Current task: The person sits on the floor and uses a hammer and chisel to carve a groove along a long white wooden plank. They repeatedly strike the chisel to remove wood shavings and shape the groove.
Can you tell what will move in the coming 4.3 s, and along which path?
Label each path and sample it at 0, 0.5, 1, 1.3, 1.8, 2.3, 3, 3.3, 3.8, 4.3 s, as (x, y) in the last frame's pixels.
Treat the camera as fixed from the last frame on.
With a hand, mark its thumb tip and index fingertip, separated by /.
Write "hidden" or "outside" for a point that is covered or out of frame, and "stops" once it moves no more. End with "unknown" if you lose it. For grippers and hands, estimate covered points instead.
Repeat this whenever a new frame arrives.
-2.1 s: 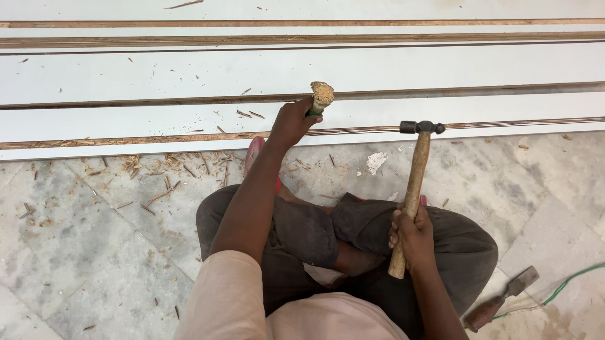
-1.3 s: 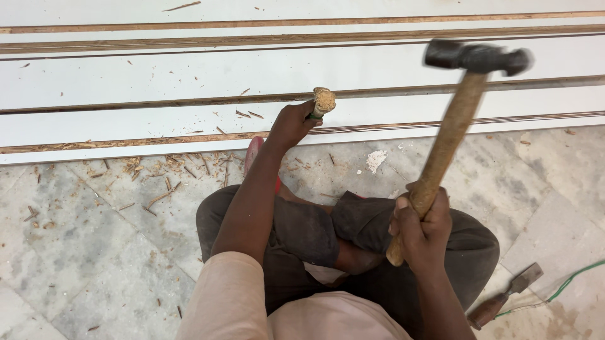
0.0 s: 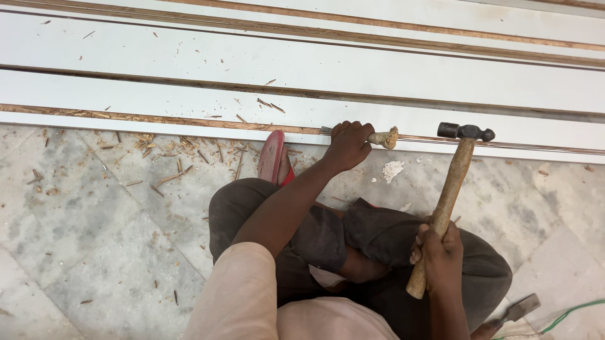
ball-peen hammer with wooden handle: (451, 189) (452, 190) (441, 175) (440, 179) (408, 184) (434, 175) (414, 188) (425, 194) (421, 182) (405, 185)
green chisel with mushroomed wooden handle: (360, 135) (357, 128) (357, 130) (355, 131) (348, 131) (344, 131) (333, 129) (349, 130) stops
left hand: (366, 147)/(369, 138) (362, 137)/(366, 128) (359, 137)/(367, 131) (357, 136)/(365, 129) (352, 137)/(358, 131) (347, 136)/(353, 131) (342, 134)/(343, 126) (357, 141)/(360, 130) (352, 137)/(356, 129) (353, 137)/(356, 130)
right hand: (423, 225)/(426, 222) (424, 226)/(425, 223) (414, 214)/(417, 211) (417, 217)/(417, 212) (393, 220)/(398, 218) (407, 210)/(410, 207) (397, 219)/(398, 214) (409, 225)/(409, 221) (406, 222)/(407, 211) (387, 219)/(390, 217)

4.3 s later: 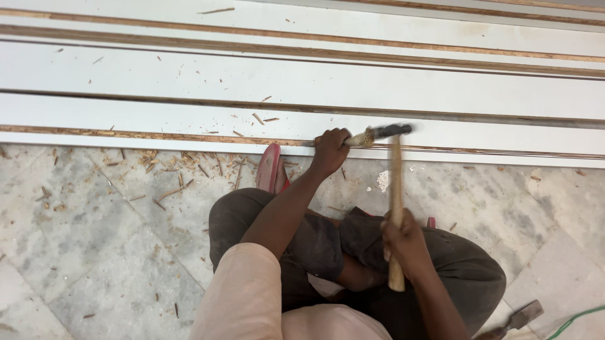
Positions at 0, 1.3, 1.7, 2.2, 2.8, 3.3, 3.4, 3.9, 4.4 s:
ball-peen hammer with wooden handle: (397, 189) (418, 180) (422, 178) (415, 187) (393, 191) (401, 194) (421, 186) (418, 203) (387, 200)
green chisel with mushroomed wooden handle: (339, 141) (334, 141) (329, 141) (337, 139) (336, 140) (329, 139) (331, 139) (343, 121) (334, 117)
left hand: (347, 146)/(349, 139) (340, 149)/(342, 139) (336, 147)/(338, 139) (344, 146)/(345, 138) (345, 145)/(346, 138) (337, 144)/(338, 137) (339, 144)/(339, 138) (356, 125)/(355, 119) (344, 127)/(341, 123)
right hand: (381, 223)/(384, 221) (403, 218)/(404, 209) (407, 214)/(408, 207) (399, 221)/(399, 214) (379, 224)/(381, 222) (391, 223)/(392, 220) (404, 218)/(404, 213) (398, 230)/(400, 225) (375, 226)/(378, 226)

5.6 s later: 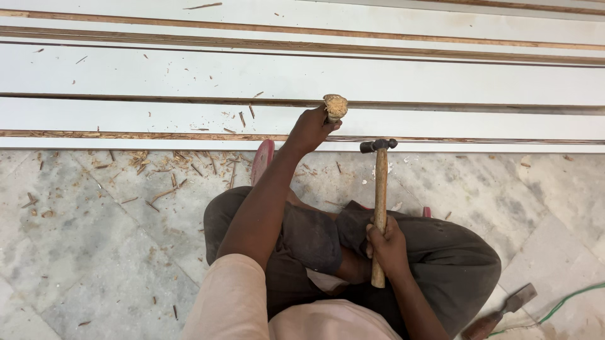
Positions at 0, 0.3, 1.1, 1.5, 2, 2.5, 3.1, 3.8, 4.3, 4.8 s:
ball-peen hammer with wooden handle: (380, 196) (381, 197) (384, 195) (417, 165) (430, 157) (393, 174) (413, 186) (427, 184) (404, 178) (411, 189)
green chisel with mushroomed wooden handle: (331, 117) (333, 119) (338, 118) (338, 121) (342, 122) (341, 120) (336, 116) (340, 128) (342, 127) (352, 139)
left hand: (339, 123)/(334, 117) (341, 124)/(332, 118) (343, 125)/(336, 120) (344, 128)/(337, 123) (348, 131)/(341, 125) (342, 129)/(338, 125) (342, 125)/(335, 122) (343, 135)/(339, 130) (343, 135)/(339, 130) (356, 143)/(357, 135)
right hand: (369, 225)/(370, 221) (371, 227)/(373, 222) (371, 226)/(373, 220) (394, 213)/(398, 204) (416, 209)/(422, 197) (382, 214)/(386, 216) (395, 223)/(397, 219) (403, 227)/(406, 218) (383, 215)/(391, 214) (397, 224)/(399, 223)

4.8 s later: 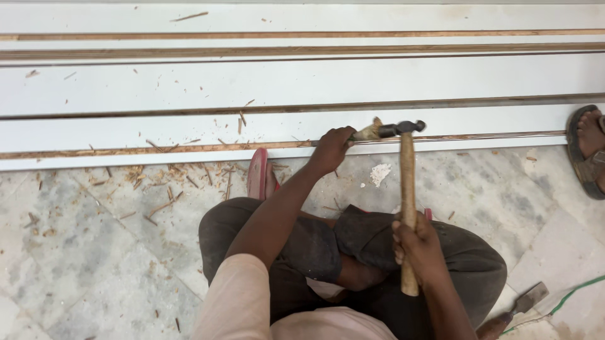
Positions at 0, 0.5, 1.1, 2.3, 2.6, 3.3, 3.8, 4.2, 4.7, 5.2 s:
ball-peen hammer with wooden handle: (408, 189) (461, 194) (428, 191) (432, 192) (408, 195) (456, 169) (430, 176) (452, 167) (436, 172) (404, 178)
green chisel with mushroomed wooden handle: (348, 139) (351, 141) (350, 142) (351, 140) (330, 113) (344, 127) stops
left hand: (352, 143)/(353, 135) (352, 151)/(356, 139) (345, 151)/(357, 140) (348, 145)/(352, 136) (335, 120)/(330, 99) (344, 134)/(346, 127) (349, 136)/(346, 130) (346, 135)/(344, 131) (348, 137)/(346, 131) (343, 135)/(344, 128)
right hand: (395, 225)/(398, 223) (426, 231)/(429, 225) (399, 227)/(403, 220) (409, 226)/(410, 219) (391, 227)/(392, 221) (420, 217)/(422, 211) (402, 214)/(408, 209) (418, 203)/(422, 201) (413, 203)/(415, 198) (389, 209)/(390, 206)

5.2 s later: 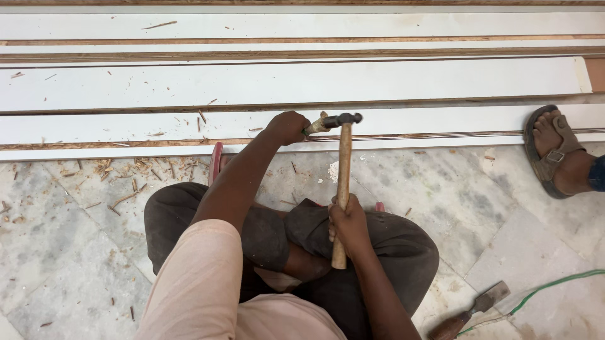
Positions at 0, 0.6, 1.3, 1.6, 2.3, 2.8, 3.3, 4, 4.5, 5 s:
ball-peen hammer with wooden handle: (344, 175) (379, 161) (364, 169) (354, 175) (357, 174) (356, 171) (342, 179) (355, 171) (337, 176) (330, 182)
green chisel with mushroomed wooden handle: (305, 130) (303, 130) (301, 134) (274, 131) (292, 129) (301, 131) (298, 131) (299, 129) (299, 131) (292, 135)
left hand: (302, 139)/(304, 133) (301, 139)/(300, 135) (299, 143)/(298, 138) (271, 138)/(273, 133) (295, 137)/(297, 128) (302, 141)/(302, 133) (298, 139)/(300, 134) (297, 137)/(300, 130) (298, 138)/(299, 133) (286, 141)/(289, 136)
right hand: (330, 205)/(333, 203) (352, 193)/(355, 189) (340, 200)/(343, 197) (338, 199)/(339, 197) (341, 196)/(342, 195) (331, 207)/(335, 201) (326, 209)/(329, 205) (336, 202)/(338, 196) (323, 206)/(326, 202) (317, 210)/(320, 207)

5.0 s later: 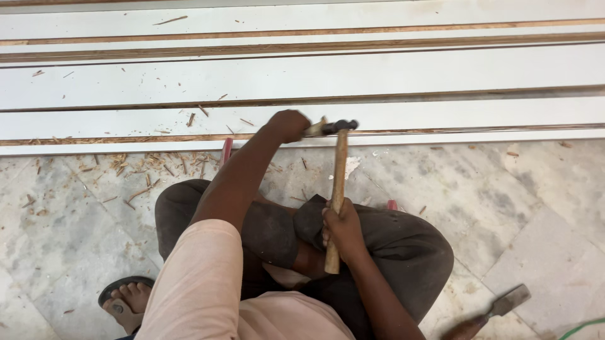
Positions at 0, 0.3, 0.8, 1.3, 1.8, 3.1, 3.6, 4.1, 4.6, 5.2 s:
ball-peen hammer with wooden handle: (338, 180) (374, 164) (368, 168) (375, 159) (335, 174) (379, 161) (387, 160) (386, 162) (342, 176) (327, 184)
green chisel with mushroomed wooden handle: (304, 131) (285, 128) (298, 124) (298, 123) (294, 127) (304, 128) (290, 121) (298, 129) (300, 129) (275, 140)
left hand: (298, 137)/(301, 133) (286, 135)/(286, 129) (302, 133)/(301, 125) (300, 132)/(298, 125) (295, 136)/(295, 129) (302, 135)/(302, 128) (291, 125)/(295, 116) (295, 134)/(301, 128) (302, 134)/(306, 126) (275, 139)/(276, 136)
right hand: (324, 209)/(328, 206) (351, 198)/(353, 192) (348, 200)/(350, 193) (350, 196)/(354, 188) (323, 206)/(326, 205) (347, 199)/(351, 192) (362, 192)/(364, 185) (361, 198)/(363, 188) (327, 208)/(330, 206) (322, 210)/(322, 207)

